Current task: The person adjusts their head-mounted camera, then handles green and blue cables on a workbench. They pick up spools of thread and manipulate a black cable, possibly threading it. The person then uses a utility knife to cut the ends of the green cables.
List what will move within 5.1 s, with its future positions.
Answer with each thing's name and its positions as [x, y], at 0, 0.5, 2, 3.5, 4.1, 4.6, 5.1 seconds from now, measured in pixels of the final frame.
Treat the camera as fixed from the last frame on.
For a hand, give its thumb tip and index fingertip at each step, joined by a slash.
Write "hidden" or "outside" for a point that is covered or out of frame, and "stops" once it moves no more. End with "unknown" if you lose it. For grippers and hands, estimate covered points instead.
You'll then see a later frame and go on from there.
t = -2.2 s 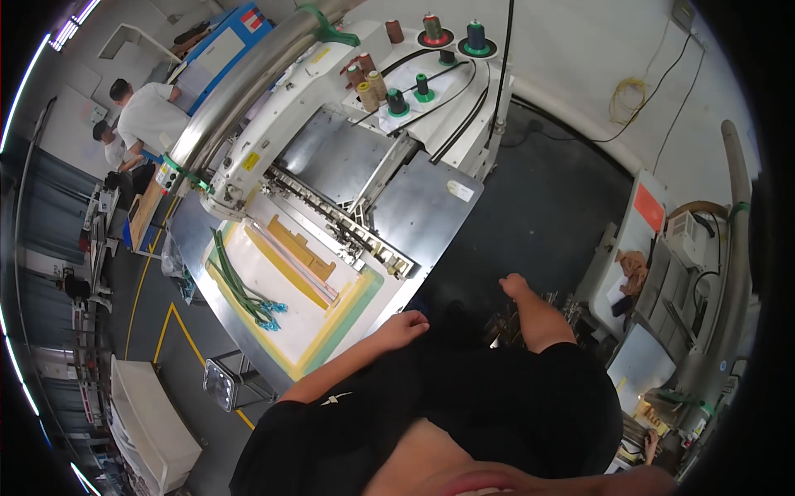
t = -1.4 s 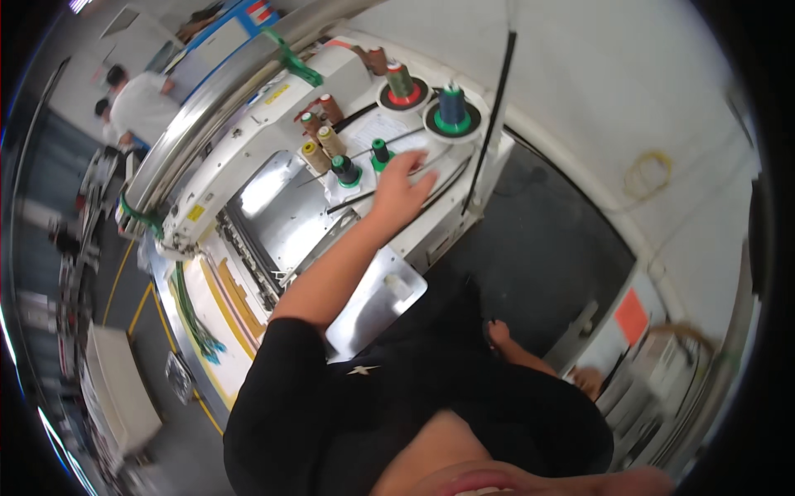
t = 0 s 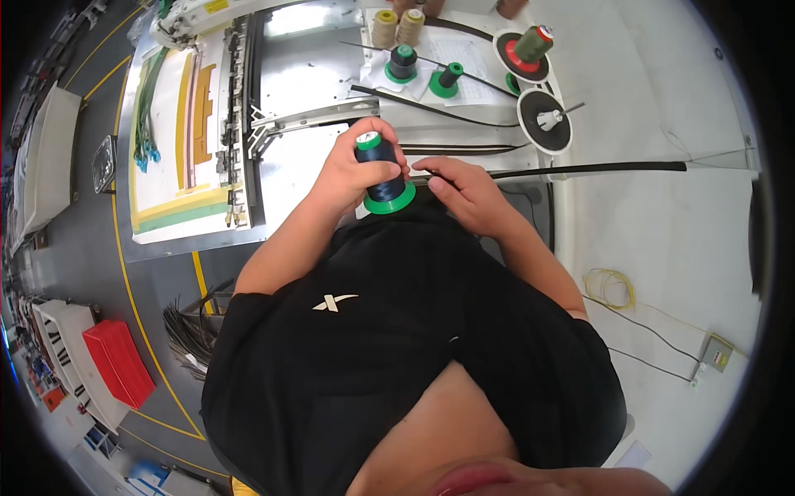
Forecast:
navy thread spool with green base: [381, 174] [397, 163] hidden hidden hidden [324, 169] [324, 169]
olive thread spool with red base: [530, 46] [530, 46] [530, 46] [530, 46] [539, 33] [432, 117] [377, 171]
black thread snips: [422, 172] [428, 158] hidden hidden hidden hidden [429, 158]
left hand: [395, 169]/[393, 140] [412, 161]/[405, 136] [559, 116]/[555, 95] [486, 91]/[481, 82] [546, 53]/[532, 22] [449, 128]/[440, 96] [392, 179]/[390, 152]
right hand: [432, 180]/[419, 164] [431, 166]/[417, 156] [502, 144]/[482, 139] [477, 196]/[468, 201] [468, 203]/[466, 200] [464, 182]/[458, 171] [422, 167]/[411, 153]

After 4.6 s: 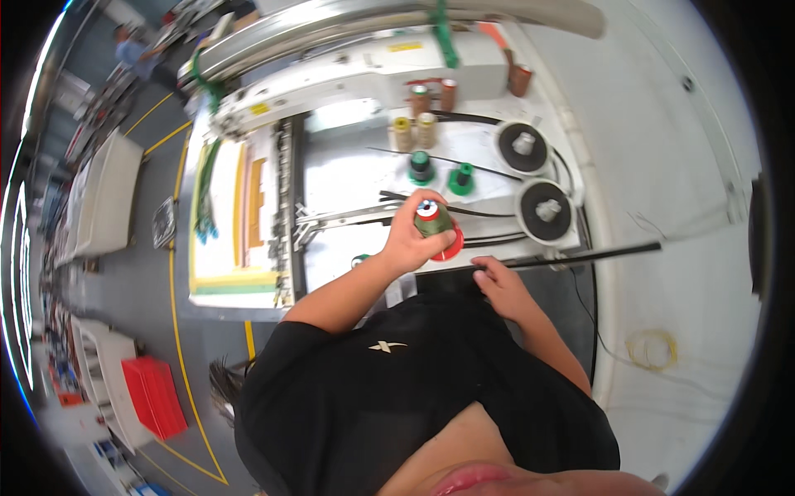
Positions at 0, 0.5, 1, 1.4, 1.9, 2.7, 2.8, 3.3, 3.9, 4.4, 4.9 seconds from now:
olive thread spool with red base: [436, 227] [391, 274] [375, 280] [370, 284] [374, 287] [375, 285] [374, 286] [378, 283] [398, 279] [497, 221] [587, 198]
black thread snips: hidden [439, 260] [438, 270] [414, 254] [402, 249] [409, 247] [413, 248] [424, 254] [437, 262] [526, 261] [547, 284]
left hand: [452, 235]/[443, 206] [408, 278]/[408, 254] [391, 282]/[388, 262] [386, 284]/[383, 265] [387, 289]/[384, 269] [386, 289]/[385, 268] [384, 289]/[383, 269] [389, 284]/[387, 263] [405, 280]/[412, 255] [489, 233]/[496, 195] [555, 199]/[571, 153]
right hand: [476, 276]/[474, 265] [432, 269]/[425, 255] [427, 277]/[424, 265] [408, 264]/[404, 254] [404, 253]/[391, 244] [405, 252]/[396, 241] [405, 255]/[399, 240] [427, 262]/[427, 259] [426, 267]/[429, 270] [510, 245]/[514, 234] [536, 258]/[531, 248]

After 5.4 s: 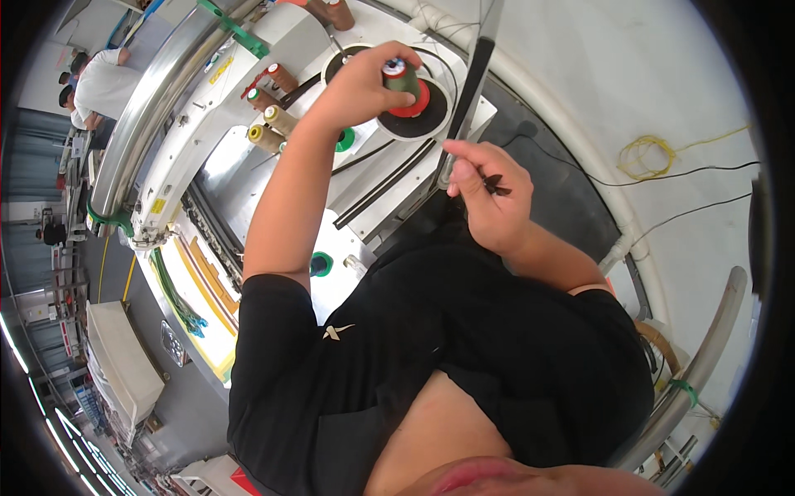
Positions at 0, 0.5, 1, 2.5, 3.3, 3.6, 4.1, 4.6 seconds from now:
olive thread spool with red base: [401, 86] [407, 101] hidden [385, 104] stops
black thread snips: [494, 186] [499, 183] [504, 181] [508, 188] [457, 193] [469, 187] [490, 175] [519, 159]
left hand: [407, 100]/[414, 66] [411, 104]/[442, 75] [427, 100]/[440, 96] [433, 115]/[437, 108] [431, 245]/[442, 232] [476, 257]/[497, 195] [413, 177]/[398, 171] [382, 153]/[368, 148]
right hand: [456, 164]/[447, 148] [460, 163]/[466, 129] [465, 167]/[474, 127] [473, 177]/[467, 169] [429, 191]/[424, 205] [454, 238]/[453, 232] [473, 171]/[481, 179] [479, 152]/[475, 137]

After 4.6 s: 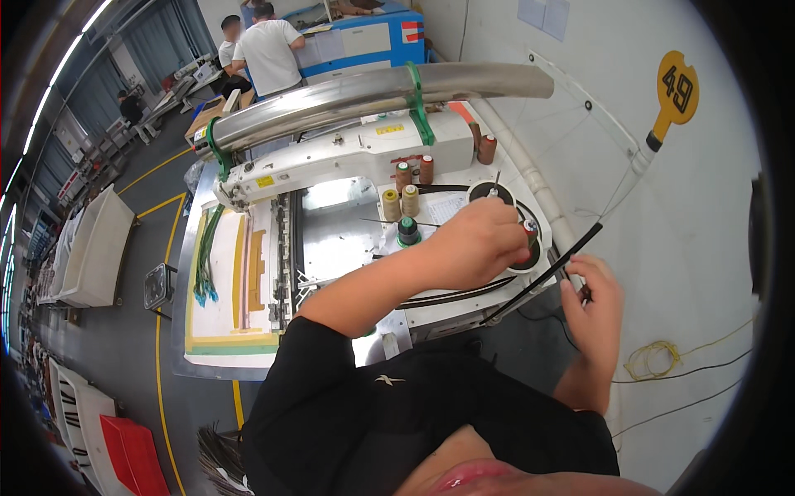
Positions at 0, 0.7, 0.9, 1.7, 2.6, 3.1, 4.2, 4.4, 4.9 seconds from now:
black thread snips: [584, 294] [579, 282] [576, 263] [574, 255] [584, 237] [580, 239] [569, 257] [571, 252] [564, 248]
left hand: [524, 258]/[521, 251] [535, 278]/[550, 248] [537, 281]/[559, 266] [533, 238]/[534, 237] [544, 240]/[548, 213] [537, 214]/[538, 215] [529, 226]/[531, 226] stops
right hand: [565, 283]/[566, 274] [556, 255]/[547, 261] [554, 242]/[536, 233] [549, 228]/[549, 231] [559, 211]/[557, 218] [554, 220]/[553, 223] [544, 236]/[547, 225] [544, 231]/[549, 219] [542, 226]/[546, 222]

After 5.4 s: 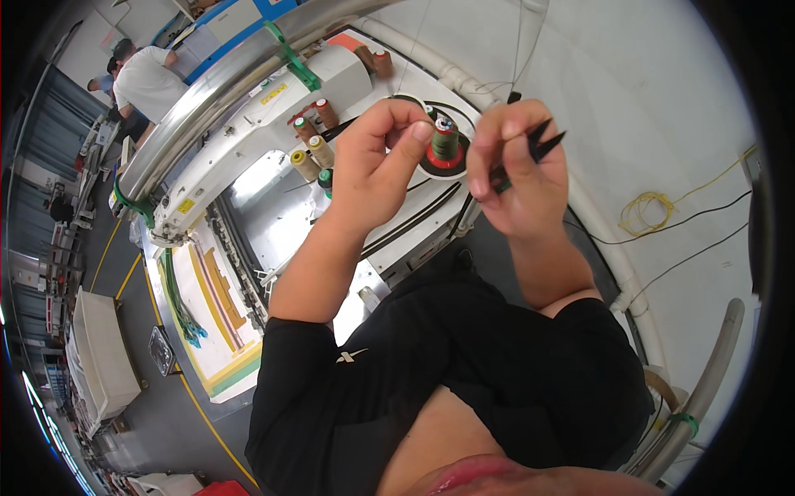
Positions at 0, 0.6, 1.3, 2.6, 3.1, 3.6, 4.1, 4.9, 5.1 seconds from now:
large black thread spool with green base: hidden hidden hidden hidden hidden hidden [438, 63] [388, 85] [393, 103]
black thread snips: [532, 151] [561, 249] [483, 237] [450, 246] [446, 161] [440, 109] [469, 57] [416, 64] [412, 88]
left hand: [424, 125]/[425, 127] [472, 178]/[477, 165] [331, 211]/[328, 210] [344, 300]/[326, 285] [338, 299]/[323, 283] [352, 270]/[336, 257] [354, 275]/[343, 270] [373, 115]/[379, 118] [357, 135]/[365, 139]
right hand: [522, 137]/[506, 124] [510, 259]/[518, 256] [473, 245]/[477, 239] [446, 251]/[451, 246] [494, 265]/[498, 267] [434, 123]/[442, 108] [443, 61]/[453, 64] [398, 73]/[396, 65] [399, 113]/[392, 90]

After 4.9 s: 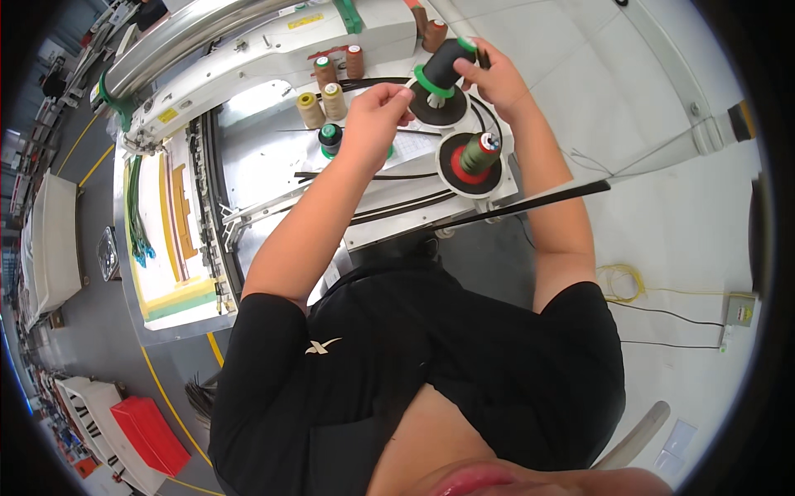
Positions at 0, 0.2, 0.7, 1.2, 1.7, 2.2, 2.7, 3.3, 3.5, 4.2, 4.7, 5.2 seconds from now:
large black thread spool with green base: [445, 67] [439, 87] stops
black thread snips: [482, 57] [464, 78] [475, 110] [486, 104] [497, 99] [489, 102] [469, 104] [440, 109] [444, 110] [438, 123] [471, 119] [481, 105]
left hand: [412, 91]/[416, 96] [385, 108]/[392, 114] [389, 137]/[398, 143] [416, 143]/[412, 143] [420, 135]/[415, 133] [402, 150]/[397, 152] [384, 150]/[382, 155] [391, 202]/[388, 202] [395, 177]/[388, 180] [408, 115]/[411, 123] [394, 120]/[400, 128] [457, 99]/[456, 112]
right hand: [460, 58]/[458, 47] [439, 99]/[440, 70] [456, 124]/[457, 108] [438, 115]/[446, 107] [475, 102]/[478, 105] [475, 100]/[470, 106] [471, 110]/[457, 97] [454, 116]/[447, 104] [452, 117]/[454, 107] [442, 130]/[441, 116] [471, 127]/[459, 117] [462, 85]/[462, 98]

